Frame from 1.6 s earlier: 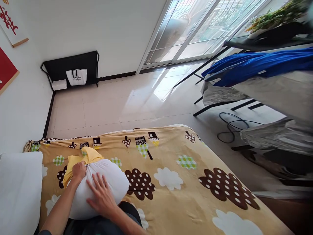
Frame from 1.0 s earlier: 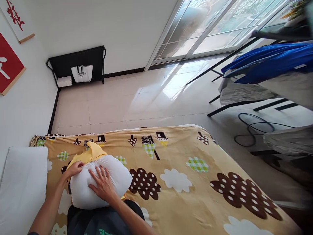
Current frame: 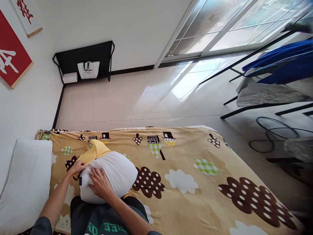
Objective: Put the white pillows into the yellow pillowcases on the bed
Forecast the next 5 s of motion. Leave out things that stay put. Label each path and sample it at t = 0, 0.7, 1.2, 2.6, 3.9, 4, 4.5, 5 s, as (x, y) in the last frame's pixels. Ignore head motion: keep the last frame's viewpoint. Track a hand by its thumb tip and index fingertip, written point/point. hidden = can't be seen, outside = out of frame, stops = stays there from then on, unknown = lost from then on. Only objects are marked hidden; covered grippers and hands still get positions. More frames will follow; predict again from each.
white pillow: (108, 177) (110, 174) (112, 173) (108, 161) (111, 165) (112, 168) (93, 183) (88, 185)
yellow pillowcase: (94, 152) (94, 150) (94, 151) (86, 152) (88, 157) (88, 159) (96, 157) (95, 161)
left hand: (83, 168)/(83, 169) (83, 164)/(82, 166) (83, 164)/(83, 163) (87, 166)/(86, 163) (91, 183)/(93, 183) (92, 187)/(94, 187) (79, 157)/(82, 155) (83, 159)/(85, 160)
right hand: (88, 185)/(89, 175) (90, 180)/(91, 170) (90, 183)/(91, 170) (95, 173)/(90, 162) (110, 151)/(108, 148) (111, 149)/(112, 145) (92, 191)/(92, 168) (90, 183)/(84, 171)

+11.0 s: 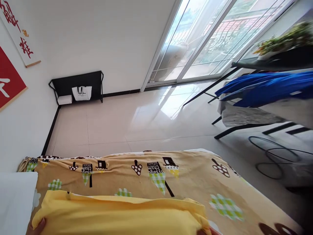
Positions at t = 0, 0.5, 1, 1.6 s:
yellow pillowcase: hidden (70, 227) outside outside

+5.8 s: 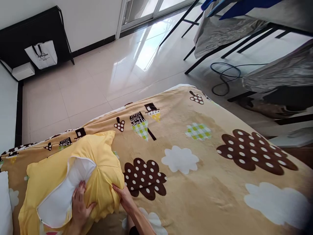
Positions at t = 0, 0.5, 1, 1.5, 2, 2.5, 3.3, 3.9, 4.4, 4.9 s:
white pillow: (66, 193) (73, 191) (70, 177) (80, 184) (84, 192) (84, 193) (83, 188) (82, 188) (79, 186) (81, 193)
yellow pillowcase: (73, 180) (80, 182) (82, 174) (80, 174) (80, 170) stops
left hand: (91, 200)/(86, 186) (103, 199)/(102, 203) (100, 170)/(103, 175) (108, 180)/(114, 182) (116, 182)/(121, 174) (120, 185)/(120, 177) (117, 186)/(124, 184) (117, 179)/(123, 176) (121, 185)/(124, 188) (113, 177)/(121, 176)
right hand: (112, 185)/(109, 180) (133, 187)/(134, 191) (134, 162)/(131, 162) (115, 170)/(113, 168) (134, 190)/(133, 192) (131, 190)/(131, 193) (131, 190)/(131, 191) (135, 193)/(136, 184) (133, 180)/(134, 175) (140, 192)/(140, 180)

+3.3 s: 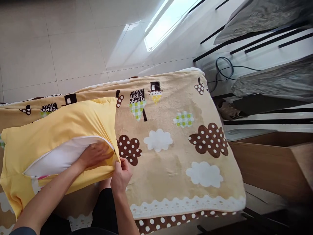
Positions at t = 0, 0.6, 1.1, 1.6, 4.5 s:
yellow pillowcase: (61, 138) (60, 138) (62, 138) (63, 139) (55, 141)
left hand: (101, 154)/(108, 153) (102, 148)/(108, 147) (104, 154)/(106, 156) (99, 147)/(107, 146) unknown
right hand: (116, 161)/(116, 161) (118, 162)/(120, 154) (121, 152)/(122, 148) (124, 162)/(126, 152) (110, 136)/(112, 135)

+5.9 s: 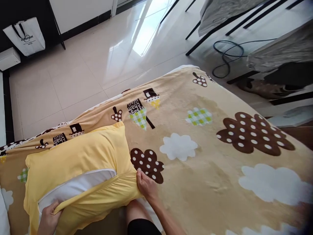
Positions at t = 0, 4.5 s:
white pillow: (78, 186) (66, 189)
right hand: (136, 174)/(136, 178) (119, 150)/(114, 145)

